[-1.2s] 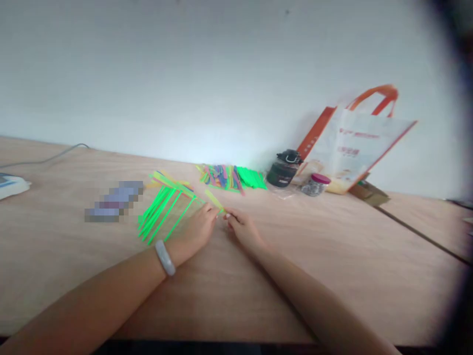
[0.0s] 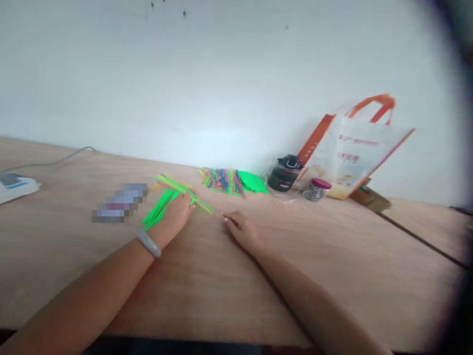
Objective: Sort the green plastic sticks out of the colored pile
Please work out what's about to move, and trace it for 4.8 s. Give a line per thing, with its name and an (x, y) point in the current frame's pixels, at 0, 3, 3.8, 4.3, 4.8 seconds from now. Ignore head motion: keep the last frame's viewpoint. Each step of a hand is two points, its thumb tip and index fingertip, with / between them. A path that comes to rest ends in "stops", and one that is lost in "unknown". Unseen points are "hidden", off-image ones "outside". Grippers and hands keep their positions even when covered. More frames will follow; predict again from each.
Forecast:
yellow propeller blade: (195, 200) (194, 195) (194, 195) (192, 196) (225, 220)
green plastic stick: (181, 223) (178, 221) (178, 221) (178, 215) (199, 229)
left hand: (192, 205)/(190, 201) (212, 325)/(224, 322) (210, 247)/(211, 247) (185, 206)/(188, 198) (210, 228)/(216, 223)
right hand: (228, 220)/(222, 217) (230, 226)/(226, 229) (218, 246)/(210, 245) (214, 230)/(212, 233) (224, 215)/(223, 229)

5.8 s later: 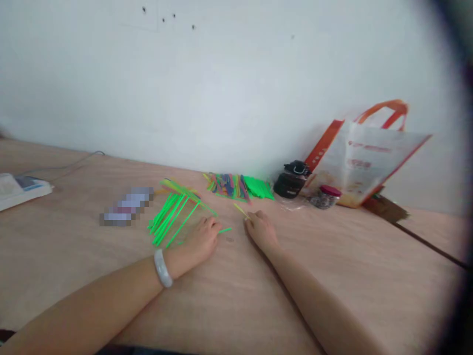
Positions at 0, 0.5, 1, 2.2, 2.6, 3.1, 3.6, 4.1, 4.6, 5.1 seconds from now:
green propeller blade: (200, 203) (204, 204) (227, 212) (244, 219) (245, 217) (249, 216) (250, 219) (253, 222) (253, 222) hidden
green plastic stick: (183, 225) (188, 227) (208, 222) (205, 232) (208, 231) (209, 232) (207, 235) hidden hidden hidden
green propeller blade: hidden hidden hidden hidden hidden hidden hidden (229, 221) (230, 220) (251, 222)
green plastic stick: hidden hidden hidden hidden hidden (174, 221) (175, 221) (206, 231) (200, 233) (202, 232)
left hand: (215, 233)/(224, 229) (206, 217)/(207, 215) (211, 221)/(218, 216) (212, 230)/(220, 230) (214, 229)/(221, 231) (216, 230)/(222, 231) (192, 210)/(191, 206) (215, 228)/(220, 225) (222, 228)/(222, 230) (215, 229)/(221, 222)
right hand: (249, 219)/(245, 218) (250, 218)/(248, 218) (239, 217)/(234, 219) (250, 219)/(245, 219) (248, 218)/(244, 216) (250, 219)/(247, 220) (240, 223)/(239, 225) (232, 221)/(227, 228) (227, 221)/(229, 234) (257, 214)/(253, 214)

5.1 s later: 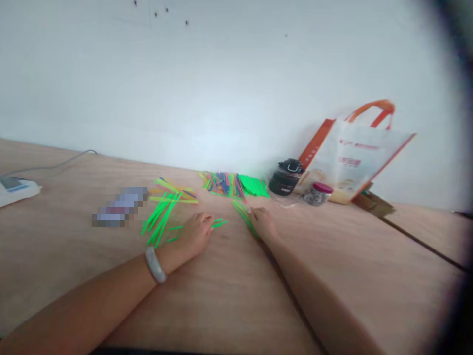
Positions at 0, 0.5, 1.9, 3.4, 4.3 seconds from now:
yellow propeller blade: hidden hidden (223, 223) (258, 216) (258, 216)
green plastic stick: hidden hidden (200, 237) (218, 238) (208, 230)
left hand: (210, 227)/(216, 220) (205, 226)/(214, 226) (212, 229)/(217, 231) (208, 215)/(208, 213) (189, 212)/(193, 214)
right hand: (252, 211)/(249, 212) (247, 218)/(244, 213) (223, 224)/(225, 234) (236, 226)/(227, 222) (234, 229)/(228, 229)

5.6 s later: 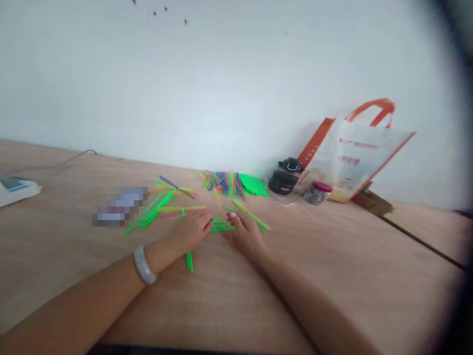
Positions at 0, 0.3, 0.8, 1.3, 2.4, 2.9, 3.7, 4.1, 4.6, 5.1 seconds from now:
orange propeller blade: (222, 212) (225, 215) (253, 211) hidden (249, 217) (249, 217) hidden hidden hidden hidden
green plastic stick: (197, 227) (193, 230) (208, 228) (212, 228) (202, 227) hidden hidden hidden hidden hidden
yellow propeller blade: (183, 208) (183, 208) (183, 208) (183, 208) (193, 204) (223, 214) (245, 211) (251, 215) stops
green plastic stick: (188, 242) (188, 242) (188, 242) (188, 242) (178, 233) (191, 231) (202, 238) (205, 242) (204, 229) hidden
pink propeller blade: (183, 213) (183, 213) (183, 213) (183, 213) (183, 213) (183, 213) (183, 213) (184, 213) (200, 212) (208, 209)
green plastic stick: hidden hidden hidden (192, 243) (192, 243) (192, 243) (192, 243) (183, 245) (180, 243) (186, 228)
left hand: (209, 223)/(214, 220) (215, 226)/(219, 224) (219, 227)/(229, 222) (220, 226)/(225, 224) (191, 212)/(192, 208) (212, 225)/(215, 226) (216, 236)/(223, 233) (186, 216)/(185, 217) (194, 217)/(197, 215) (205, 221)/(211, 217)
right hand: (231, 215)/(229, 223) (225, 218)/(221, 226) (253, 205)/(248, 207) (240, 220)/(234, 217) (224, 228)/(221, 228) (220, 217)/(222, 228) (245, 210)/(243, 210) (217, 243)/(215, 231) (219, 227)/(220, 231) (236, 207)/(225, 219)

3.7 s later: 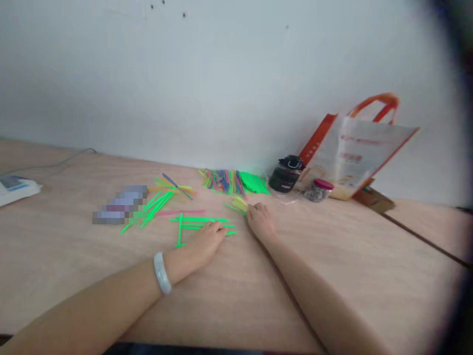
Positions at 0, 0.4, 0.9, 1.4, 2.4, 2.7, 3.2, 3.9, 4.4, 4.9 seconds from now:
pink propeller blade: (181, 213) (187, 215) (204, 213) (212, 210) (225, 216) (246, 206) (251, 216) (252, 218) stops
green plastic stick: (180, 242) (184, 248) (182, 248) (189, 232) (198, 230) (198, 241) (207, 232) (203, 224) (205, 224) hidden
left hand: (220, 237)/(227, 234) (189, 218)/(188, 218) (197, 219)/(200, 216) (209, 223)/(215, 218) (218, 222)/(212, 235) (224, 239)/(229, 240) (210, 235)/(217, 220) (211, 227)/(215, 220) (183, 201)/(185, 191) (174, 204)/(174, 198)
right hand: (249, 210)/(247, 210) (222, 245)/(219, 232) (223, 228)/(224, 232) (241, 207)/(229, 220) (232, 211)/(229, 220) (247, 208)/(243, 212) (245, 217)/(244, 207) (235, 220)/(230, 213) stops

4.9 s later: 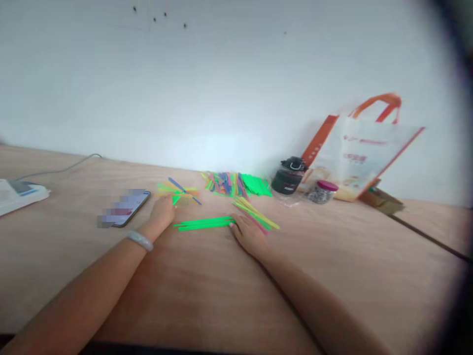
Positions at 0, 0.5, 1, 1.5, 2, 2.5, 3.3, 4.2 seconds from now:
orange propeller blade: (169, 192) (168, 192) (166, 190) (221, 216) (219, 218) (245, 212) (246, 218) (247, 218)
green plastic stick: hidden hidden (153, 212) (198, 229) (189, 234) (197, 237) (201, 224) (202, 227)
left hand: (175, 205)/(175, 200) (173, 197)/(174, 197) (171, 193)/(171, 194) (214, 219)/(217, 219) (216, 226)/(216, 228) (216, 230)/(216, 236) (207, 225)/(213, 221) (179, 200)/(179, 199)
right hand: (233, 224)/(230, 215) (228, 226)/(225, 216) (222, 229)/(222, 215) (228, 214)/(221, 217) (219, 219)/(219, 227) (241, 207)/(237, 214) (235, 220)/(233, 221) (235, 222)/(229, 219)

